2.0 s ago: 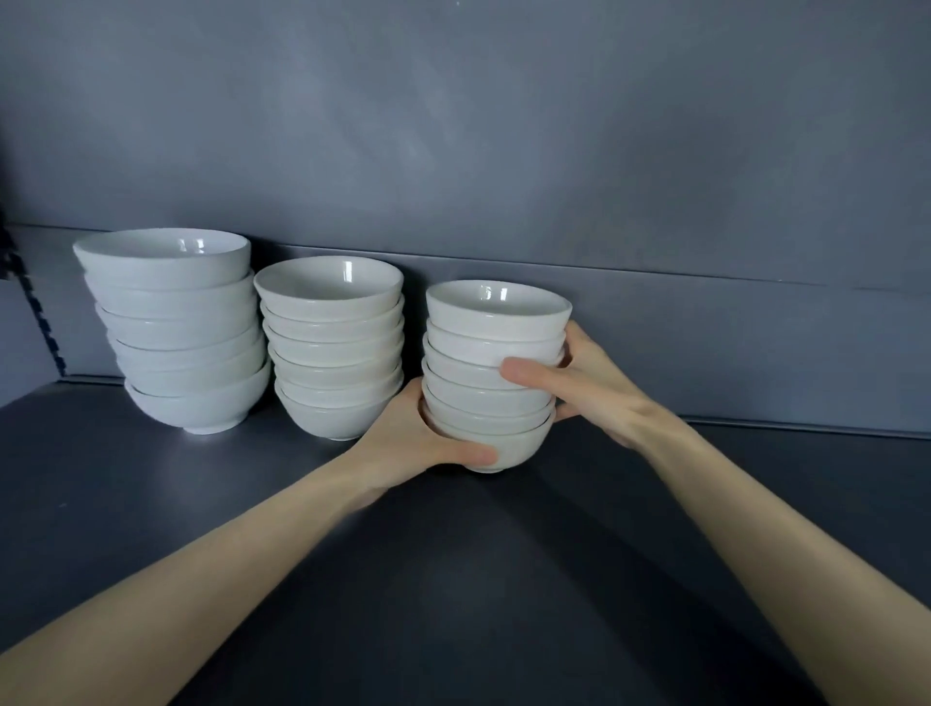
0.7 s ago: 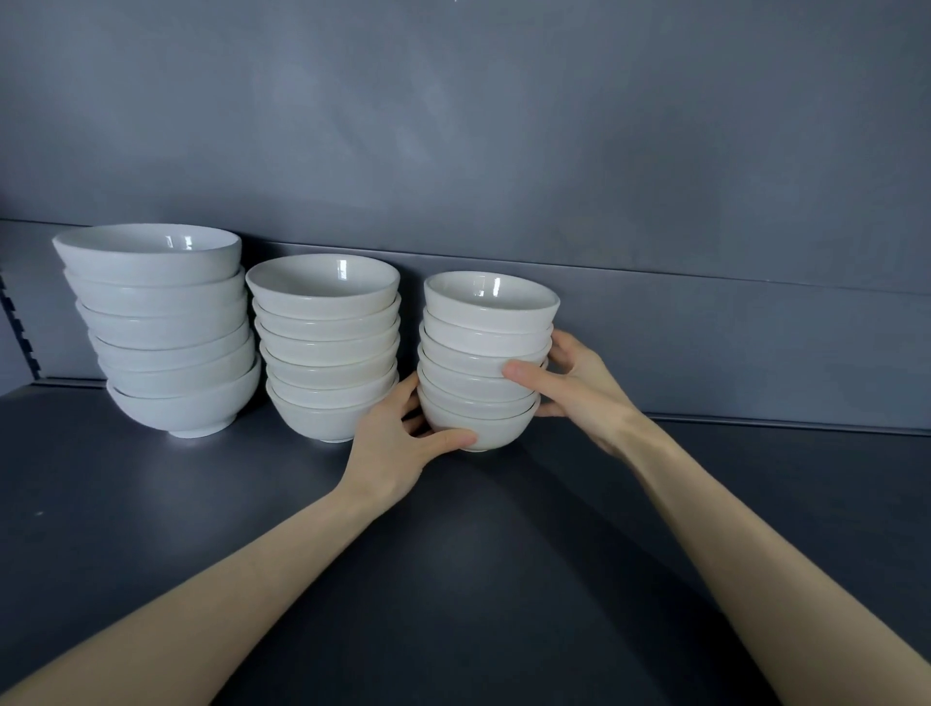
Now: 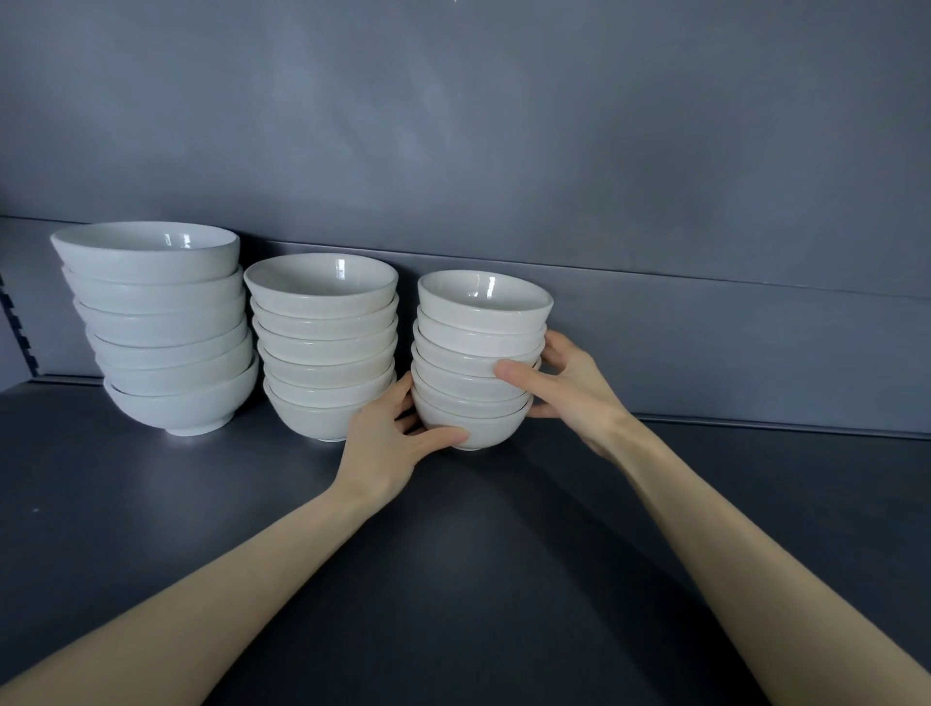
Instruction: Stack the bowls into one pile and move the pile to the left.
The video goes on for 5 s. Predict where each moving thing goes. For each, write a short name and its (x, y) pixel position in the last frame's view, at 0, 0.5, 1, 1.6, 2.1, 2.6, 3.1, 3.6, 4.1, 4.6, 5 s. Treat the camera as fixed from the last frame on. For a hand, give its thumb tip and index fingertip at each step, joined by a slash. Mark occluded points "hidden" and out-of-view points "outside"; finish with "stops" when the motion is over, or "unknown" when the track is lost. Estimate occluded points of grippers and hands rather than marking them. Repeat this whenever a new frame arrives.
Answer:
left hand: (462, 435)/(438, 372) (464, 433)/(437, 368) (466, 431)/(439, 365) (511, 471)/(496, 435) outside outside outside outside outside outside outside
right hand: (494, 366)/(512, 328) (495, 366)/(513, 324) (493, 365)/(512, 325) (612, 405)/(628, 364) outside outside outside outside outside outside outside

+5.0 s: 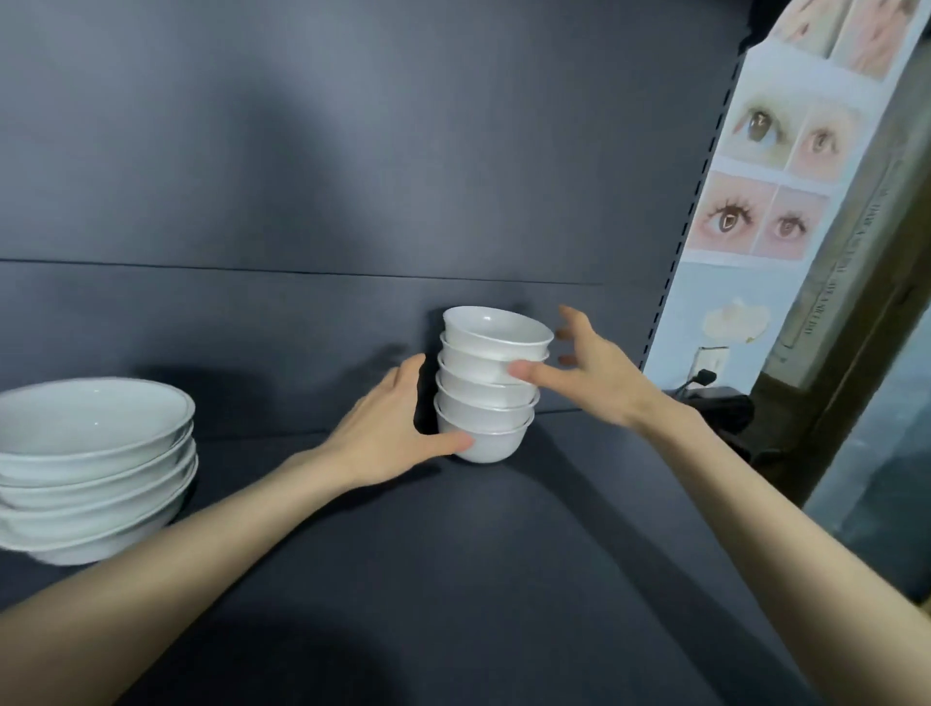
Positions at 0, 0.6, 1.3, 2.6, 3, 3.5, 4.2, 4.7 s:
stack of five white flared bowls: (490, 383) (490, 381) (488, 382) (290, 557) hidden hidden hidden hidden
left hand: (475, 440)/(427, 344) (515, 428)/(450, 371) (498, 446)/(470, 382) outside/(267, 642) unknown
right hand: (509, 362)/(557, 302) (511, 346)/(517, 326) (507, 375)/(509, 333) (330, 579)/(321, 409) unknown

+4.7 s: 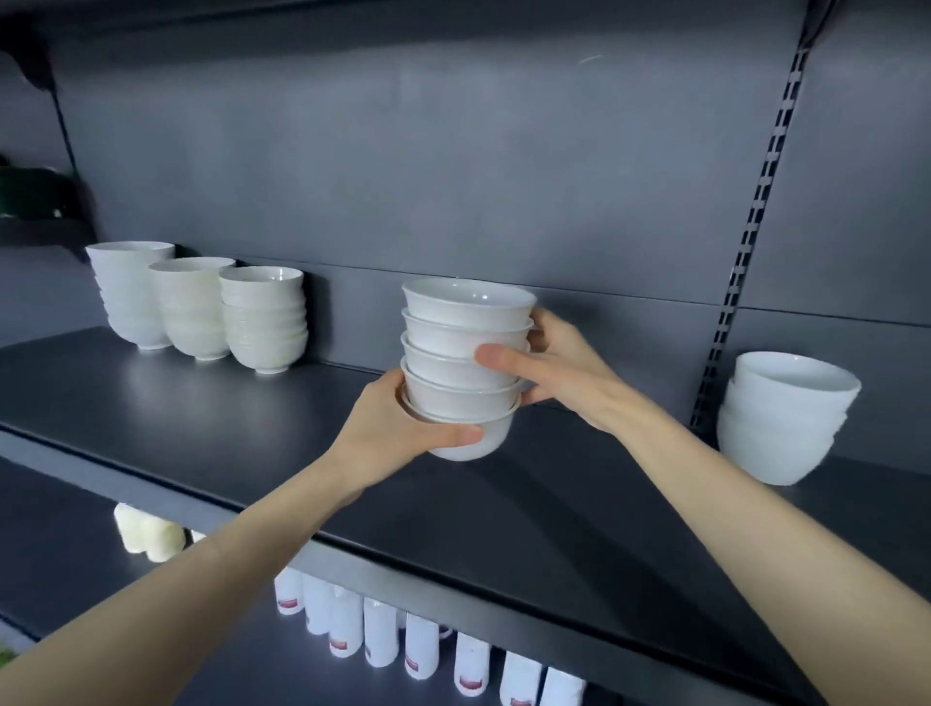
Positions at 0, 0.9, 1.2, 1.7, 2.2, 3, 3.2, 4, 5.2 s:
stack of five white flared bowls: (464, 368) (377, 340) (367, 345) (366, 341) (357, 339) (358, 336) (358, 336) (358, 337) (345, 329)
left hand: (478, 437)/(452, 380) (348, 370)/(350, 333) (325, 374)/(337, 335) (320, 367)/(333, 336) (316, 365)/(318, 338) (317, 360)/(319, 329) (318, 361)/(322, 331) (319, 361)/(323, 329) (372, 332)/(391, 295)
right hand: (475, 352)/(489, 310) (348, 319)/(375, 300) (327, 326)/(358, 307) (324, 324)/(352, 303) (317, 326)/(344, 302) (324, 306)/(348, 294) (326, 300)/(345, 287) (324, 300)/(343, 289) (453, 340)/(486, 302)

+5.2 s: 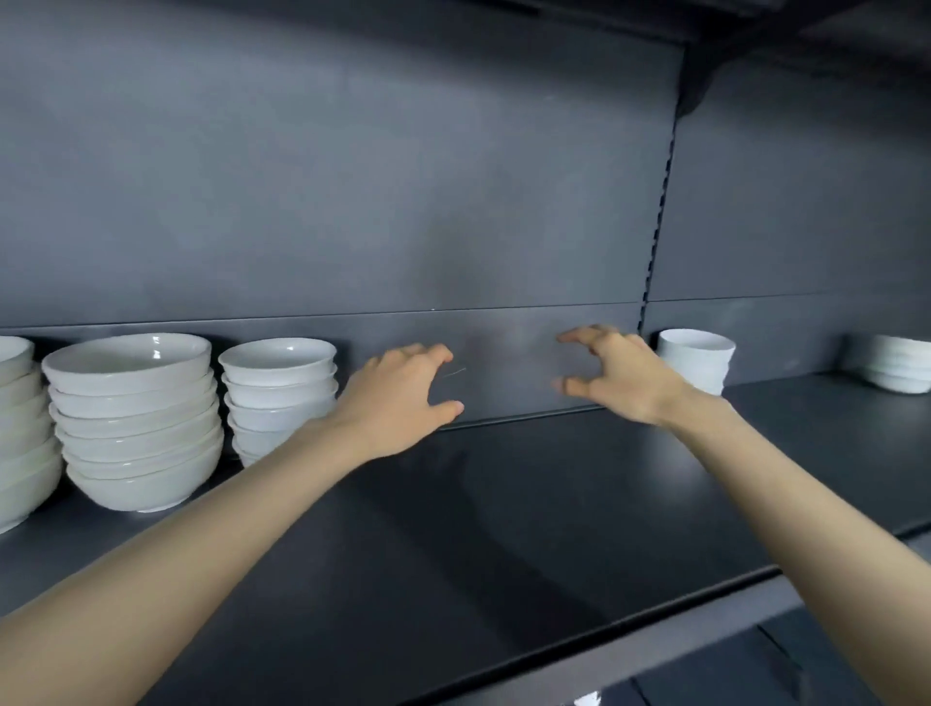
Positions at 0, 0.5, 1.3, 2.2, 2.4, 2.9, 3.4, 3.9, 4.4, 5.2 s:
stack of three white deep bowls: (695, 361) (695, 361) (695, 361) (702, 371) (705, 370) (706, 369) (702, 371) (705, 371) (703, 367) (596, 365)
left hand: (466, 396)/(452, 345) (746, 398)/(718, 336) (731, 364)/(688, 323) (728, 357)/(694, 335) (747, 356)/(690, 331) (728, 357)/(713, 332) (740, 372)/(686, 335) (725, 370)/(707, 339) (731, 363)/(715, 336) (633, 359)/(605, 320)
right hand: (553, 380)/(555, 333) (830, 416)/(821, 353) (762, 387)/(757, 339) (733, 399)/(693, 370) (732, 398)/(695, 373) (731, 397)/(693, 371) (733, 397)/(695, 371) (733, 397)/(693, 371) (720, 398)/(694, 371) (615, 404)/(594, 367)

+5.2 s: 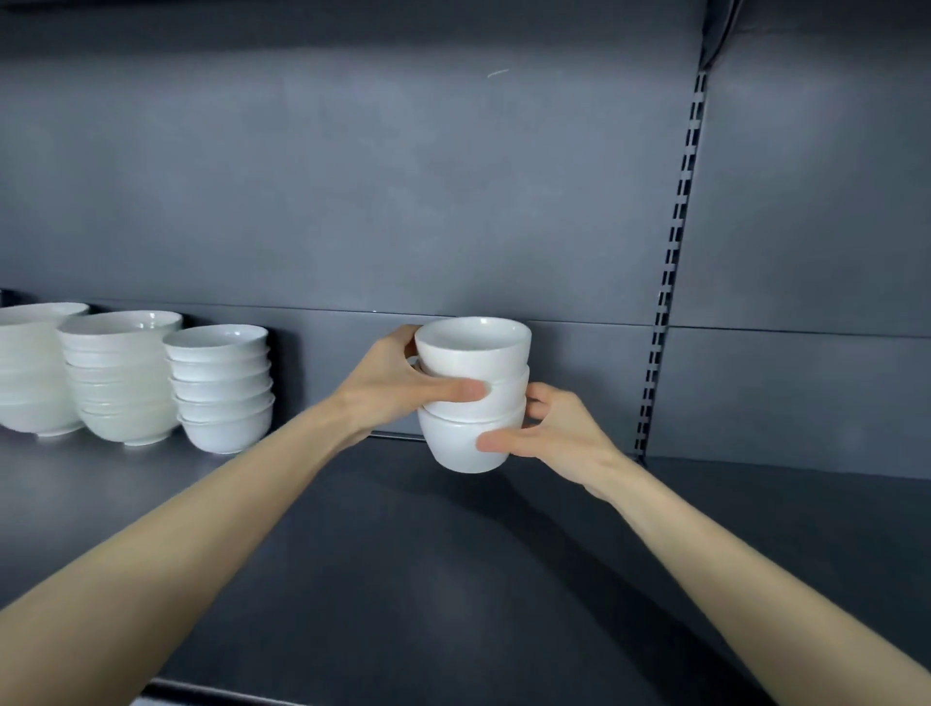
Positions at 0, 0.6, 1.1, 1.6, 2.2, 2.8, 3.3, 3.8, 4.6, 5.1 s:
stack of three white deep bowls: (473, 393) (360, 397) (318, 406) (321, 407) (328, 405) (329, 405) (333, 405) (330, 405) (316, 395) (316, 395)
left hand: (485, 392)/(463, 338) (355, 396)/(344, 351) (304, 407)/(295, 368) (302, 406)/(291, 368) (306, 387)/(305, 361) (308, 384)/(302, 353) (308, 390)/(307, 353) (295, 400)/(294, 382) (370, 411)/(388, 344) (611, 445)/(615, 361)
right hand: (480, 446)/(495, 398) (359, 443)/(383, 401) (312, 450)/(342, 411) (312, 450)/(341, 413) (311, 444)/(354, 407) (312, 444)/(345, 403) (312, 443)/(350, 404) (320, 450)/(363, 409) (495, 442)/(533, 377) (810, 478)/(834, 393)

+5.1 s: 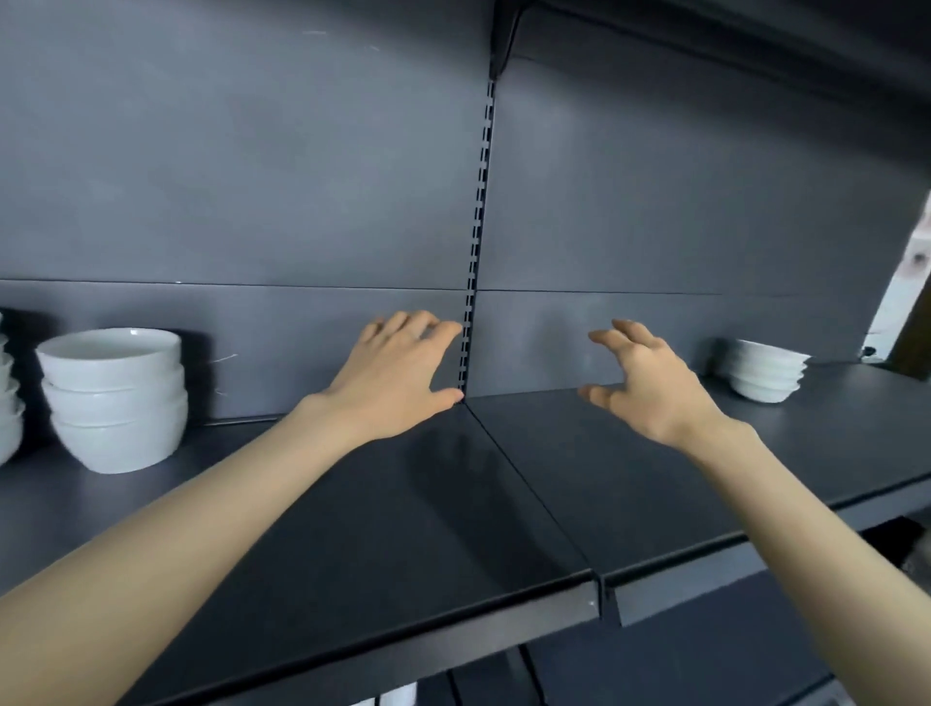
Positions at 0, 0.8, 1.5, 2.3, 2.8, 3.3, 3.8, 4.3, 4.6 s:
stack of four white shallow bowls: (767, 371) (767, 371) (767, 371) (770, 368) (767, 368) (767, 369) (762, 362) (749, 366) (746, 383)
left hand: (468, 380)/(462, 315) (708, 351)/(699, 311) (781, 378)/(737, 339) (797, 386)/(746, 364) (788, 389)/(744, 362) (789, 395)/(770, 363) (777, 391)/(752, 361) (797, 396)/(745, 368) (816, 415)/(736, 388)
right hand: (584, 380)/(592, 325) (775, 356)/(779, 323) (799, 352)/(792, 323) (804, 360)/(773, 327) (803, 360)/(773, 327) (798, 370)/(770, 339) (796, 361)/(777, 335) (774, 364)/(767, 337) (779, 379)/(753, 343)

